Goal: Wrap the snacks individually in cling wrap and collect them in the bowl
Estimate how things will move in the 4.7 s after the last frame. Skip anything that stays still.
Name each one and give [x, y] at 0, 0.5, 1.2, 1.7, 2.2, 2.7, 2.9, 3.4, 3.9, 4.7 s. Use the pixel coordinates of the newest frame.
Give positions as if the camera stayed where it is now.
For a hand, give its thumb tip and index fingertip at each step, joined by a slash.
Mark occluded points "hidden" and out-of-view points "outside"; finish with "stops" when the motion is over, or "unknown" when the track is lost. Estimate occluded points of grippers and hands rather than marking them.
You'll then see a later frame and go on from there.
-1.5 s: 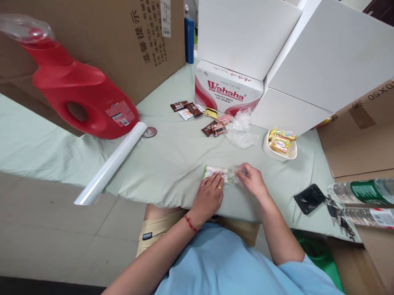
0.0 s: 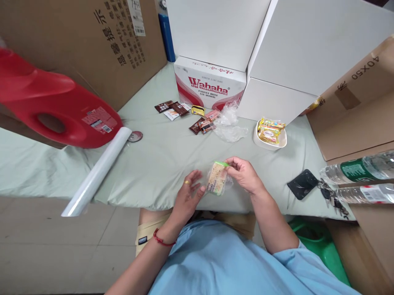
green-edged cracker packet: [217, 178] [217, 177] [219, 180] [218, 181] [257, 165] [287, 136] [280, 136] [274, 133] stops
clear cling wrap sheet: [220, 179] [218, 177] [220, 180] [218, 181] [256, 165] [286, 137] [279, 136] [274, 134] [276, 134] [279, 136]
clear cling wrap sheet: [231, 132] [231, 132] [231, 132] [231, 132] [231, 132] [231, 132] [231, 132] [231, 132] [257, 118] [199, 157]
left hand: [205, 186]/[203, 174] [220, 177]/[219, 173] [222, 180]/[222, 176] [221, 181]/[221, 177] [198, 180]/[197, 176] [191, 184]/[195, 182] [191, 184]/[195, 182] [191, 185]/[195, 182] [190, 185]/[195, 182] [189, 183]/[188, 179]
right hand: [222, 168]/[222, 167] [222, 178]/[220, 173] [224, 177]/[224, 176] [226, 180]/[222, 178] [262, 165]/[260, 163] [283, 127]/[286, 130] [281, 128]/[284, 131] [280, 131]/[278, 131] [262, 121]/[264, 115] [202, 193]/[198, 197]

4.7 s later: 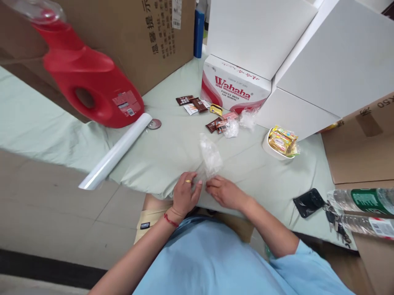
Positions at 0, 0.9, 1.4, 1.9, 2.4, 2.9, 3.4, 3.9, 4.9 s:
clear cling wrap sheet: [210, 156] [208, 179] [221, 172] [217, 175] [214, 175] [216, 178] stops
left hand: [200, 179]/[199, 175] [198, 188]/[202, 187] [192, 170]/[191, 170] [185, 161]/[185, 159] [188, 170]/[184, 163] [180, 180]/[184, 181] [189, 176]/[187, 167] [182, 211]/[191, 215] [197, 144]/[191, 152]
right hand: [210, 192]/[204, 194] [222, 180]/[221, 180] [254, 180]/[253, 177] [255, 193]/[250, 196] [252, 163]/[250, 160] [231, 160]/[232, 160] [232, 160]/[233, 161] [236, 157]/[235, 158] [248, 155]/[247, 153]

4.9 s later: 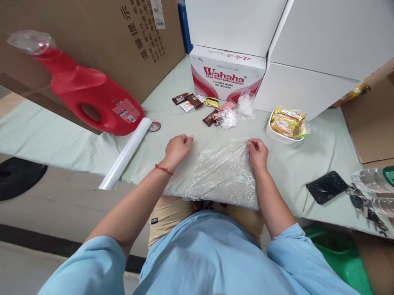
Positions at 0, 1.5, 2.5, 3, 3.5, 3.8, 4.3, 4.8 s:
pink snack packet: [227, 107] [227, 107] [227, 107] [227, 107] [226, 114] [223, 156] [216, 160] [216, 161]
left hand: [193, 139]/[190, 148] [205, 161]/[203, 146] stops
right hand: [249, 143]/[248, 141] [259, 171]/[260, 160] unknown

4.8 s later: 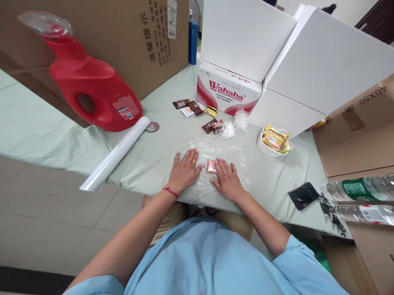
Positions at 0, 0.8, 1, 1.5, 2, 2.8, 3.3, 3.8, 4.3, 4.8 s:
clear cling wrap sheet: [217, 168] [217, 165] [217, 161] [217, 157] [217, 160] [215, 163] [223, 166] [222, 168] [208, 162] [206, 163]
left hand: [202, 164]/[201, 151] [191, 173]/[194, 174] [192, 152]/[193, 153] [206, 172]/[213, 166] [215, 177]/[222, 169] [203, 160]/[193, 156] [213, 166]/[215, 161] [218, 178]/[220, 167] [216, 180]/[220, 170] [201, 184]/[206, 178]
right hand: [212, 178]/[213, 162] [240, 183]/[235, 182] [242, 165]/[238, 166] [229, 150]/[227, 142] [223, 150]/[219, 152] [217, 176]/[208, 172] [217, 175]/[210, 174] [234, 174]/[236, 170] [214, 157]/[214, 159] [201, 167]/[208, 162]

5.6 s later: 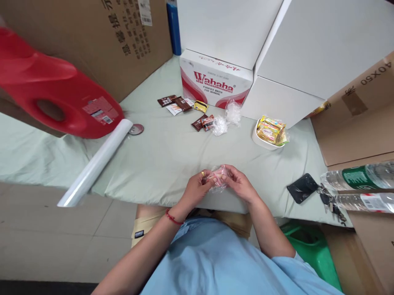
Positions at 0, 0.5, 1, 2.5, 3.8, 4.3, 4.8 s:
pink snack packet: [218, 178] [281, 126] [273, 127] stops
clear cling wrap sheet: [218, 179] [281, 126] [273, 127] stops
clear cling wrap sheet: [219, 125] [219, 125] [219, 125] [220, 180] [219, 179] [225, 177] [220, 176]
left hand: [218, 178]/[217, 178] [191, 180]/[194, 178] [191, 181]/[195, 178] [210, 186]/[208, 172] [213, 180]/[208, 178] [211, 180]/[206, 177] [211, 184]/[211, 185]
right hand: [222, 177]/[218, 169] [283, 126]/[288, 123] [278, 127]/[280, 126] [221, 175]/[223, 172] [238, 175]/[231, 177] [235, 177]/[237, 182] [227, 183]/[231, 187]

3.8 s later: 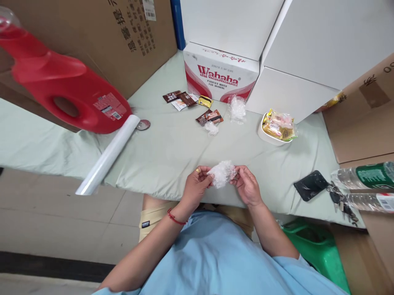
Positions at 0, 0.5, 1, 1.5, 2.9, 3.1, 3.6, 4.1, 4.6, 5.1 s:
clear cling wrap sheet: [222, 174] [229, 172] [224, 170] [221, 172] [214, 178] [213, 178] [215, 171] [221, 173] [222, 176] [214, 175]
left hand: [217, 174]/[212, 172] [215, 175]/[210, 171] [215, 178]/[215, 179] [214, 177]/[217, 177] [199, 166]/[197, 175] [194, 165]/[194, 177] [206, 178]/[210, 178] [203, 170]/[204, 174] [187, 163]/[184, 167] [186, 162]/[185, 168]
right hand: [242, 170]/[235, 172] [239, 172]/[241, 177] [231, 177]/[234, 182] [229, 175]/[226, 176] [226, 176]/[230, 177] [233, 174]/[236, 175] [210, 178]/[213, 180] [229, 174]/[232, 176] [252, 164]/[256, 167] [210, 188]/[213, 176]

